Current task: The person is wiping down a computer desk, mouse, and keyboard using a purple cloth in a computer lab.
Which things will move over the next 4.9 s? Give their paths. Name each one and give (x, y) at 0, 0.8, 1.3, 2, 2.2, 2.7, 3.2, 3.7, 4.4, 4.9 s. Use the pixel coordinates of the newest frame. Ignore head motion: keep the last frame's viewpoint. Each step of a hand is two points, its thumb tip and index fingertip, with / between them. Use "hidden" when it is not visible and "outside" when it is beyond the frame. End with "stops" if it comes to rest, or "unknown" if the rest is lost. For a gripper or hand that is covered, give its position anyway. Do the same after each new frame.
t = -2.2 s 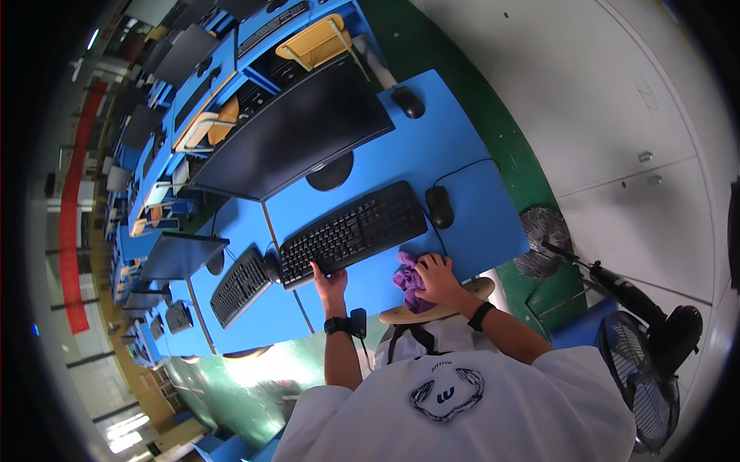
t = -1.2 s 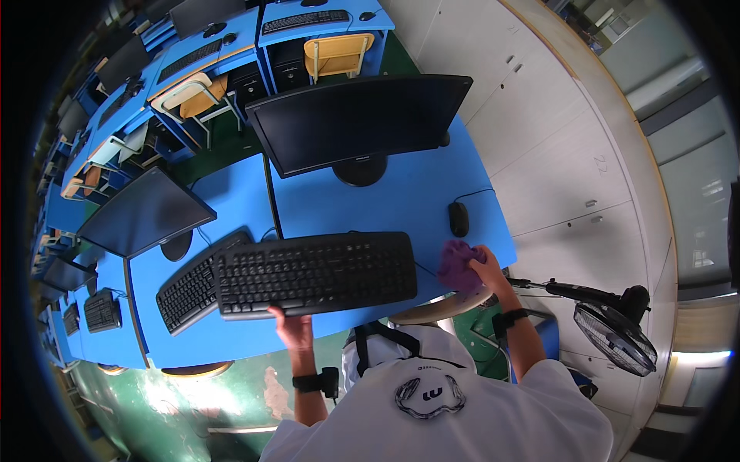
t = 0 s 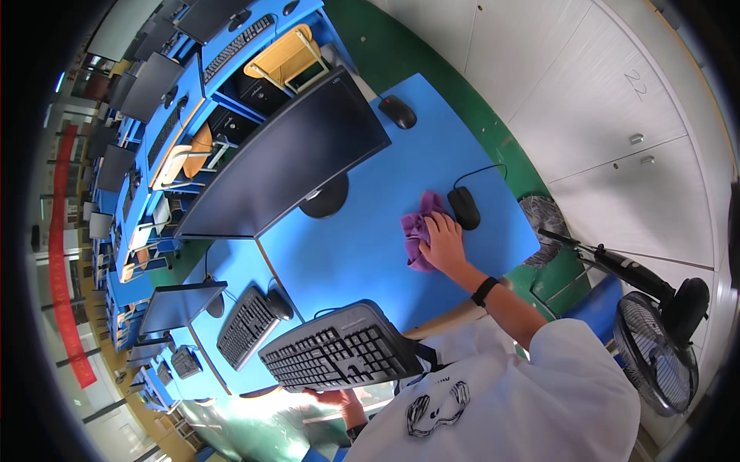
black keyboard: (341, 350) (371, 324) (379, 338) (372, 361) (367, 359) (389, 351) (387, 353) (386, 347) (399, 341) (412, 348)
purple cloth: (423, 231) (423, 237) (423, 237) (423, 237) (423, 237) (423, 237) (423, 237) (423, 237) (403, 241) (394, 165)
black wired mouse: (464, 208) (481, 231) (541, 332) (508, 379) (533, 390) (526, 367) (415, 382) (392, 383) (408, 348) (428, 353)
left hand: (303, 390)/(304, 362) (336, 369)/(340, 344) (349, 377)/(352, 357) (370, 394)/(360, 380) (364, 392)/(354, 378) (372, 387)/(365, 366) (378, 391)/(368, 362) (368, 390)/(362, 374) (386, 388)/(377, 371) (408, 395)/(396, 375)
right hand: (423, 240)/(429, 218) (472, 230)/(489, 194) (536, 323)/(550, 295) (503, 371)/(522, 363) (527, 379)/(534, 372) (529, 353)/(540, 347) (405, 377)/(432, 344) (392, 375)/(403, 339) (413, 255)/(404, 222) (385, 172)/(384, 147)

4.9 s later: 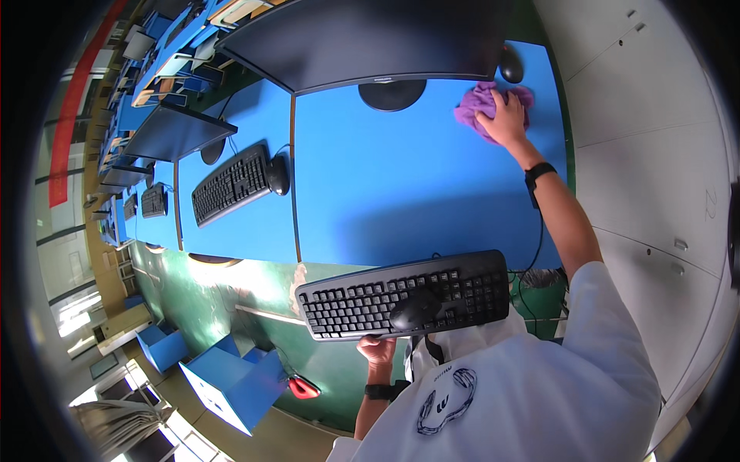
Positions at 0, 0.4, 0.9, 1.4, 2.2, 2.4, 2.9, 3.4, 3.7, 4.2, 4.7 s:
black keyboard: (402, 296) (399, 298) (394, 298) (393, 298) (392, 291) (388, 287) (386, 288) (392, 289) (392, 288) (385, 293) (376, 300)
purple cloth: (490, 111) (442, 133) (426, 126) (433, 114) (367, 128) (352, 118) (370, 136) (336, 111) (318, 175) (317, 160) (311, 242)
black wired mouse: (415, 310) (414, 313) (407, 314) (407, 312) (415, 310) (415, 306) (411, 309) (420, 310) (421, 309) (414, 310) (401, 316)
left hand: (373, 342)/(371, 315) (367, 340)/(368, 311) (359, 339)/(359, 310) (360, 338)/(360, 310) (360, 327)/(364, 309) (359, 329)/(366, 302) (357, 324)/(368, 298) (367, 330)/(379, 304) (366, 327)/(378, 306) (363, 331)/(373, 312) (352, 337)/(359, 310)
right hand: (478, 111)/(492, 88) (449, 146)/(440, 122) (425, 147)/(417, 124) (427, 129)/(424, 106) (361, 135)/(361, 109) (346, 126)/(344, 99) (372, 149)/(364, 123) (331, 115)/(328, 90) (330, 192)/(309, 174) (322, 178)/(314, 151) (333, 264)/(308, 252)

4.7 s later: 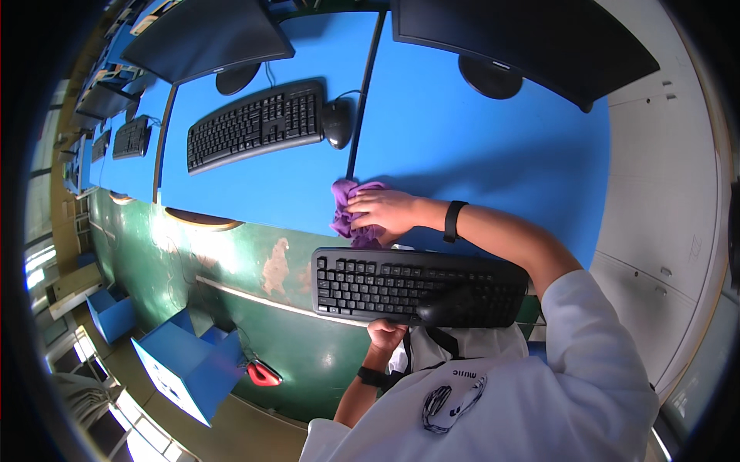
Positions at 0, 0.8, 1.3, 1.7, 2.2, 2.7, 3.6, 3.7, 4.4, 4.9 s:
black keyboard: (419, 288) (403, 287) (414, 285) (425, 282) (427, 280) (418, 277) (392, 286) (392, 286) (420, 271) (431, 267)
purple cloth: (360, 213) (449, 198) (527, 236) (600, 272) (581, 256) (589, 266) (408, 161) (408, 153) (605, 193) (596, 224)
black wired mouse: (445, 306) (419, 304) (420, 302) (427, 298) (431, 295) (425, 292) (409, 296) (409, 297) (435, 288) (453, 289)
left hand: (387, 328)/(395, 297) (365, 325)/(372, 299) (367, 322)/(377, 290) (370, 314)/(387, 281) (373, 313)/(386, 285) (363, 310)/(375, 286) (358, 330)/(360, 301) (358, 331)/(359, 301) (371, 309)/(383, 279) (381, 307)/(392, 279)
right hand: (383, 242)/(355, 224) (457, 221)/(443, 201) (532, 259)/(526, 250) (594, 285)/(601, 275) (579, 269)/(589, 256) (585, 276)/(593, 267) (403, 174)/(395, 157) (405, 166)/(398, 149) (610, 191)/(618, 189) (601, 223)/(611, 215)

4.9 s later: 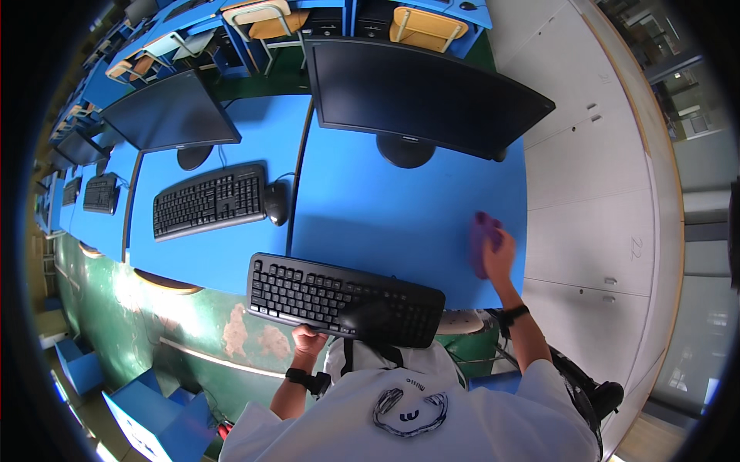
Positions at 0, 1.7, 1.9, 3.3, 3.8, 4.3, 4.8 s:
black keyboard: (345, 300) (337, 302) (325, 310) (351, 281) (345, 276) (323, 285) (336, 281)
purple cloth: (483, 243) (410, 227) (333, 228) (513, 306) (400, 227) (346, 186) (446, 181)
black wired mouse: (365, 316) (362, 318) (353, 323) (379, 302) (371, 301) (352, 300) (358, 300)
left hand: (308, 334)/(315, 311) (302, 334)/(309, 316) (295, 347)/(298, 337) (319, 309)/(328, 291) (310, 300)/(322, 283) (294, 315)/(300, 296) (297, 307)/(306, 283)
right hand: (488, 241)/(498, 232) (415, 230)/(418, 215) (330, 235)/(327, 222) (520, 295)/(526, 292) (400, 226)/(402, 213) (345, 183)/(348, 171) (450, 177)/(458, 173)

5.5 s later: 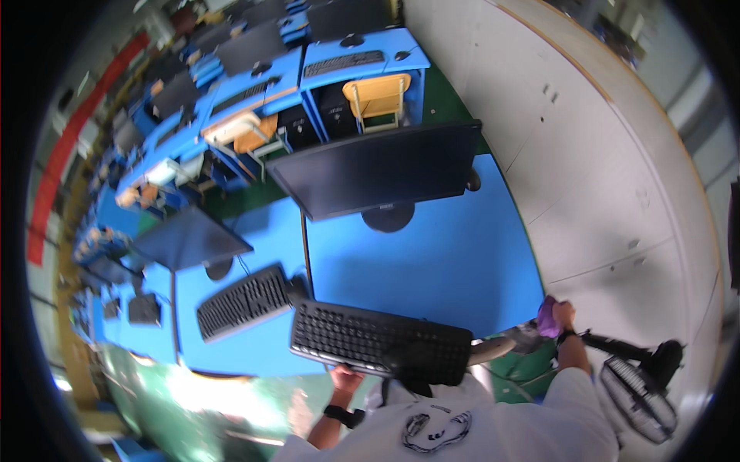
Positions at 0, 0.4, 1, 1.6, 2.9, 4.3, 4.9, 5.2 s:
black keyboard: (380, 343) (373, 345) (363, 355) (367, 344) (391, 311) (368, 336) (369, 335) (372, 331)
purple cloth: (548, 316) (494, 266) (349, 300) (497, 283) (535, 332) (464, 307) (511, 304) (516, 289)
black wired mouse: (408, 356) (400, 353) (388, 352) (393, 352) (419, 312) (397, 338) (396, 331) (401, 330)
left hand: (347, 371)/(354, 349) (347, 376)/(350, 360) (351, 388)/(349, 371) (337, 373)/(339, 357) (359, 335)/(363, 323) (339, 366)/(341, 348) (347, 367)/(350, 349) (346, 361)/(344, 360)
right hand: (556, 299)/(561, 302) (491, 257)/(498, 249) (354, 301)/(347, 293) (499, 284)/(504, 272) (534, 330)/(541, 320) (463, 306)/(464, 291) (505, 297)/(512, 286) (463, 313)/(476, 290)

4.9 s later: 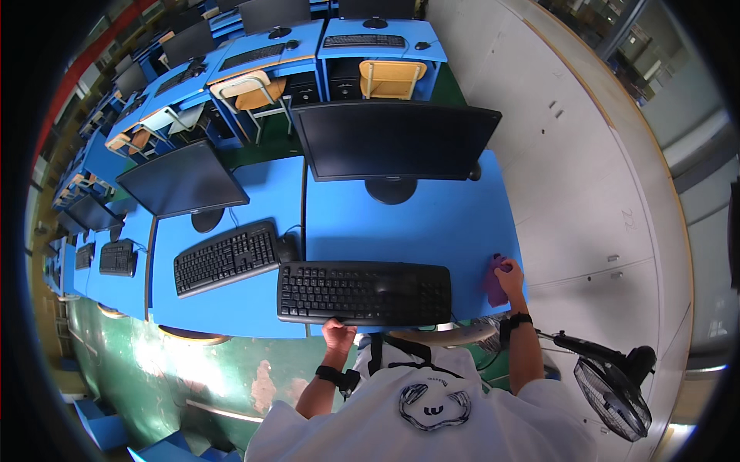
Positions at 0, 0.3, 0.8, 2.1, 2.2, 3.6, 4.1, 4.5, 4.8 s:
black keyboard: (364, 293) (368, 290) (372, 294) (357, 292) (353, 295) (366, 276) (355, 271) (370, 270) (388, 266)
black wired mouse: (393, 291) (398, 290) (434, 300) (441, 231) (444, 232) (444, 242) stops
left hand: (339, 324)/(343, 307) (339, 318)/(337, 317) (333, 316)/(343, 297) (327, 328)/(325, 308) (326, 332)/(325, 312) (337, 308)/(339, 291) (334, 305)/(333, 291) (346, 298)/(346, 285) (364, 288)/(364, 277)
right hand: (493, 271)/(500, 263) (458, 278)/(471, 259) (440, 315)/(450, 286) (446, 237)/(435, 226) (449, 239)/(435, 232) (446, 208)/(444, 209) (437, 238)/(439, 241) (455, 251)/(457, 252) (464, 250)/(465, 254)

